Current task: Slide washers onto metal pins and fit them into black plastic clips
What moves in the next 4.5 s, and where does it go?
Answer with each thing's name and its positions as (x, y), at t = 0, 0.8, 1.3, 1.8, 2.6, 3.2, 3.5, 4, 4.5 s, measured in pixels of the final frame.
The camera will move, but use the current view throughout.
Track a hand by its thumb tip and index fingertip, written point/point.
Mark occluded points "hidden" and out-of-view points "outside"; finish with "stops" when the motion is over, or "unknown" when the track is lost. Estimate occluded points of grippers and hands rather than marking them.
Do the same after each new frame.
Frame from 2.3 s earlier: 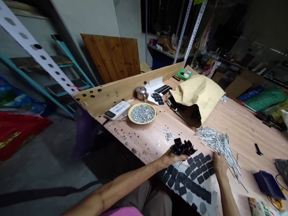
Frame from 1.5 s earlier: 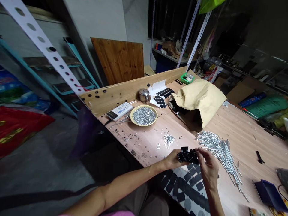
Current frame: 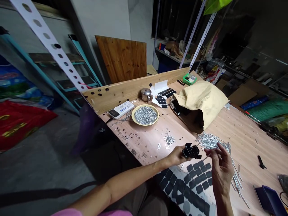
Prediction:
bunch of black plastic clips: (192, 151) (191, 155) (190, 146) (192, 147) (196, 153) (196, 149) (201, 147) (194, 141) (193, 138)
left hand: (191, 159)/(191, 153) (191, 167)/(192, 161) (195, 158)/(195, 150) (195, 154)/(194, 148) (192, 160)/(198, 152) (202, 155)/(197, 149) (199, 150)/(195, 146) (194, 141)/(195, 141) (197, 140)/(197, 137)
right hand: (212, 151)/(216, 144) (196, 148)/(194, 140) (225, 149)/(228, 144) (208, 155)/(209, 160) (212, 151)/(205, 146) unknown

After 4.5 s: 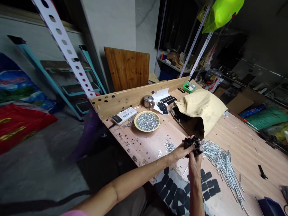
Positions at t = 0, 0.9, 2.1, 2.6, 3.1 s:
bunch of black plastic clips: (193, 145) (184, 145) (190, 146) (193, 149) (189, 138)
left hand: (197, 147)/(196, 144) (189, 158)/(187, 149) (188, 153)/(190, 144) (190, 157)/(193, 145) (193, 149)/(190, 136)
right hand: (190, 147)/(191, 142) (175, 156)/(179, 144) (207, 151)/(212, 150) (203, 153)/(205, 151) (209, 157)/(213, 152)

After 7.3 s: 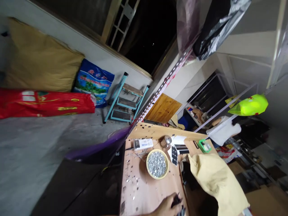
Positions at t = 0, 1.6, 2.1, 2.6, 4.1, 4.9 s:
bunch of black plastic clips: (179, 205) outside stops

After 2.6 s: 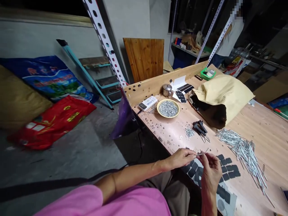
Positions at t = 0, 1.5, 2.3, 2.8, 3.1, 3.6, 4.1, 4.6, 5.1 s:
black clip with metal pin: (194, 155) (200, 169) (201, 172) (202, 169) (226, 172) (222, 178) (222, 172) (223, 172) hidden
black clip with metal pin: hidden hidden hidden hidden hidden hidden hidden (209, 136) (187, 128)
left hand: (195, 156)/(198, 161) (197, 170)/(203, 171) (197, 173)/(202, 172) (212, 162)/(209, 164) (214, 159)/(214, 154) (204, 141)/(204, 139) (204, 138)/(202, 138) (211, 137)/(210, 137) (189, 129)/(191, 127)
right hand: (203, 154)/(206, 155) (206, 174)/(203, 170) (208, 173)/(206, 178) (205, 167)/(201, 164) (227, 170)/(221, 170) (229, 176)/(225, 177) (225, 173)/(222, 174) (227, 172)/(225, 173) unknown

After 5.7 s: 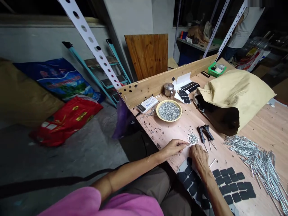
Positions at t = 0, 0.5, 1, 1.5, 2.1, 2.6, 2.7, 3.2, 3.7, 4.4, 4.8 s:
black clip with metal pin: (184, 145) (193, 154) (196, 164) (198, 170) (202, 174) (205, 179) (205, 178) (207, 185) (210, 191) (210, 188) (205, 182)
left hand: (187, 146)/(189, 144) (198, 155)/(200, 154) (195, 165)/(202, 165) (200, 173)/(203, 170) (202, 175)/(208, 176) (208, 184)/(209, 183) (206, 180)/(210, 180) (207, 187)/(211, 185) (216, 198)/(214, 200) (211, 190)/(214, 191) (219, 179)/(215, 176)
right hand: (195, 148)/(193, 151) (201, 153)/(199, 155) (202, 167)/(202, 166) (207, 175)/(203, 173) (212, 179)/(209, 179) (215, 187)/(211, 181) (216, 186)/(213, 181) (217, 194)/(213, 192) (221, 201)/(215, 195) (221, 193)/(219, 200) (211, 180)/(206, 177)

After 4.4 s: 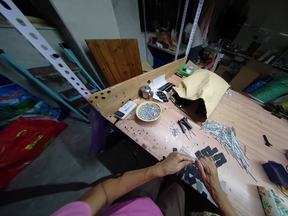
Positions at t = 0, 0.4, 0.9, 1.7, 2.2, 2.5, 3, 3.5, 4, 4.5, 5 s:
black clip with metal pin: (191, 162) (187, 159) (208, 154) (216, 155) (208, 159) (209, 159) (222, 171) hidden hidden hidden hidden
black clip with metal pin: hidden hidden hidden hidden (192, 135) (192, 137) (193, 141) (168, 133) (168, 136) (175, 141) (182, 146)
left hand: (191, 163)/(194, 164) (194, 150)/(193, 152) (192, 148)/(190, 143) (184, 134)/(183, 135) (191, 134)/(192, 135) (192, 136)/(193, 137) (193, 141)/(193, 142) (171, 134)/(173, 133) (167, 138)/(172, 133) (175, 144)/(180, 139) (182, 148)/(187, 144)
right hand: (197, 161)/(198, 168) (190, 156)/(188, 156) (207, 153)/(205, 154) (211, 158)/(210, 158) (208, 160)/(208, 162) (209, 159)/(209, 161) (215, 169)/(215, 171) unknown

